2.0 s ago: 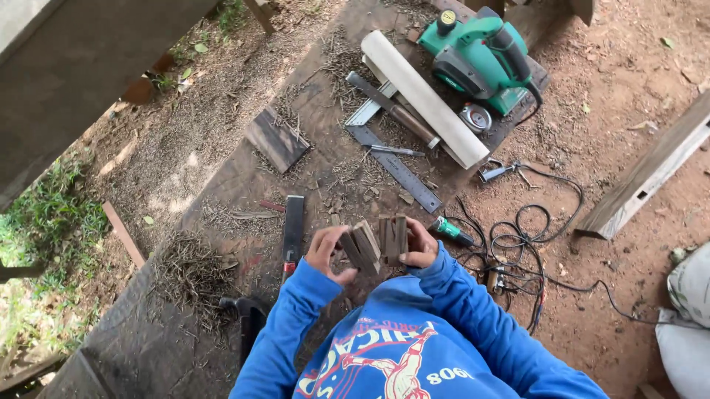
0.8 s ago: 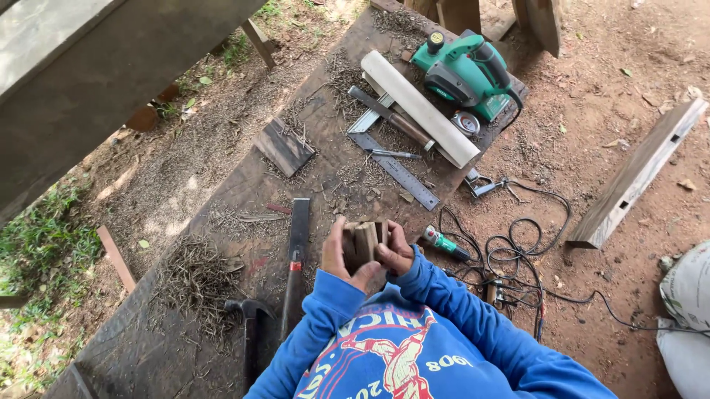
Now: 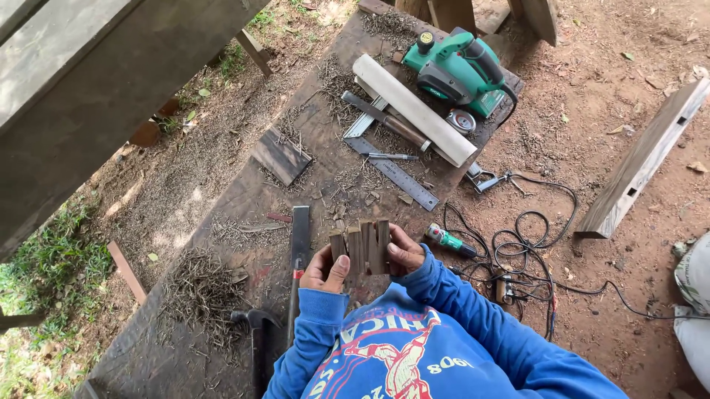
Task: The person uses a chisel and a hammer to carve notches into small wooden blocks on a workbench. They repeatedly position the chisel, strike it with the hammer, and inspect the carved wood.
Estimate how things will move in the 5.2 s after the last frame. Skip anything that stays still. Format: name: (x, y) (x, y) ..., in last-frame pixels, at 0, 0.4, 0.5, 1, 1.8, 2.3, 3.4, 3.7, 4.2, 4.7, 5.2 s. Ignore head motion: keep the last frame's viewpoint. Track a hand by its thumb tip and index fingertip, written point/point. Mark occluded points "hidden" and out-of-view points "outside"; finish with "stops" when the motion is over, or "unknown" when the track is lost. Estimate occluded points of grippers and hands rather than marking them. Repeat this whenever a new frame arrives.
small notched wooden block: (347, 252) (354, 251) (360, 258) (362, 256) (364, 258) (366, 259) (364, 254) (368, 246) (360, 257) stops
small notched wooden block: (376, 246) (374, 249) (377, 257) (380, 257) (383, 258) (385, 256) (381, 251) (393, 254) (379, 258) (379, 258) (373, 263)
left hand: (344, 258)/(337, 244) (359, 261)/(349, 246) (362, 263)/(351, 246) (363, 275)/(353, 254) (367, 277)/(355, 251) (386, 295)/(353, 242) (385, 286)/(350, 248) (390, 293)/(349, 244) (362, 284)/(349, 232) (362, 282)/(351, 236) (359, 284)/(351, 240)
right hand: (392, 247)/(375, 227) (386, 249)/(371, 226) (387, 248)/(372, 227) (391, 260)/(375, 230) (393, 255)/(379, 229) (393, 249)/(379, 229) (385, 270)/(373, 227) (397, 246)/(364, 246) (382, 253)/(365, 248) (378, 251)/(366, 252) (390, 244)/(368, 256)

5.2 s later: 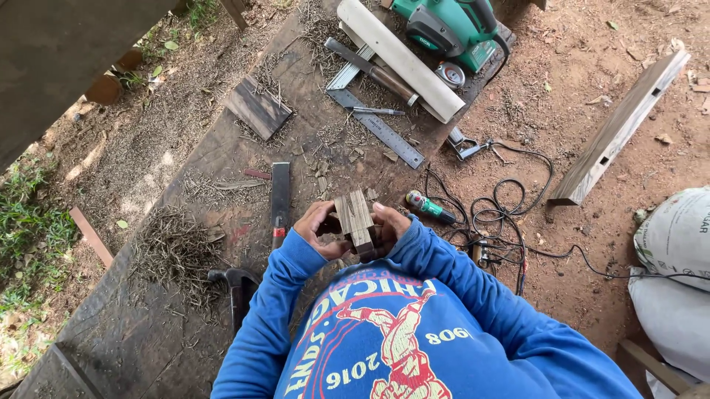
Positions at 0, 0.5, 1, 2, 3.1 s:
small notched wooden block: (349, 221) (349, 224) (361, 225) (354, 231) (367, 233)
small notched wooden block: (363, 225) (366, 226) (375, 226) (371, 228) (379, 227)
left hand: (349, 246)/(340, 201) (351, 251)/(348, 205) (353, 249)/(349, 204) (368, 250)/(342, 208) (365, 262)/(354, 230)
right hand: (379, 205)/(356, 219) (380, 218)/(359, 227) (385, 217)/(361, 234) (376, 228)/(371, 217) (389, 237)/(375, 212)

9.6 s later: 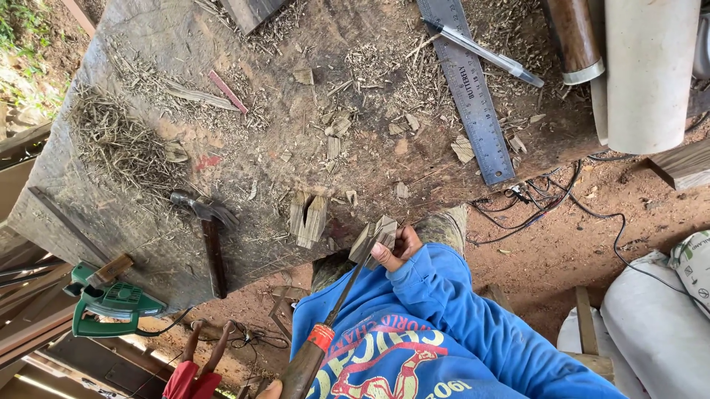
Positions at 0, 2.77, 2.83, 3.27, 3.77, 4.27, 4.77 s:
small notched wooden block: (367, 243) (374, 247) (375, 249) (371, 238) (385, 262) (388, 227) (387, 221)
small notched wooden block: (383, 238) (390, 245) (394, 246) (387, 234) (400, 259) (400, 219) (395, 229)
long chisel with red band: hidden hidden hidden (336, 304) (303, 280) (276, 318) (291, 296)
right hand: (376, 249)/(386, 237) (384, 254)/(392, 236) (385, 256)/(393, 237) (378, 253)/(387, 233) (396, 273)/(394, 242) (397, 236)/(410, 208) (386, 229)/(395, 194)

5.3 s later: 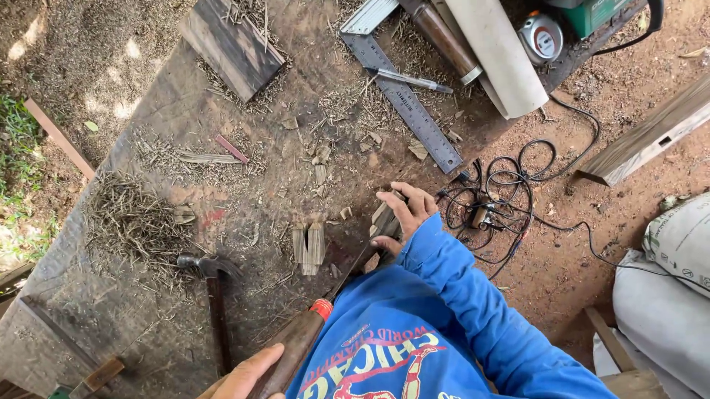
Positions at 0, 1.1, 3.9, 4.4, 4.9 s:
small notched wooden block: (390, 225) (391, 223) (400, 213) (401, 224) (396, 221)
long chisel with red band: (322, 309) (331, 300) (332, 277) hidden hidden
left hand: (281, 392)/(273, 342) (293, 388)/(283, 332) (311, 372)/(293, 328) unknown
right hand: (375, 245)/(382, 195) (375, 241)/(382, 194) (407, 229)/(392, 186) (410, 228)/(393, 201) (412, 214)/(390, 198)

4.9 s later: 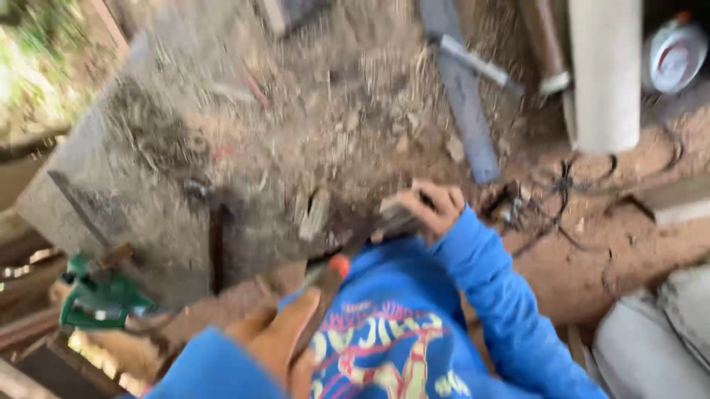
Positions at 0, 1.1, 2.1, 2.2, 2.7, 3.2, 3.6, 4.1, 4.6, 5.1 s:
small notched wooden block: (397, 212) (421, 276) (378, 341) (370, 329) (367, 348) (359, 333) (400, 337) (473, 351) (520, 349) (512, 342)
small notched wooden block: (404, 222) (426, 289) (391, 344) (385, 333) (381, 361) (373, 341) (422, 344) (462, 358) (507, 355) (500, 346)
long chisel with red band: hidden (323, 291) (219, 260) (219, 260) (219, 260) (219, 260) (219, 260) (219, 260) (219, 260) hidden
right hand: (423, 216)/(402, 197) (425, 283)/(446, 256) (365, 316)/(407, 325) (365, 320)/(399, 314) (402, 378)/(359, 320) (410, 311)/(362, 290) (410, 348)/(447, 307) (497, 354)/(490, 310) (529, 366)/(521, 319) (510, 338)/(523, 317)

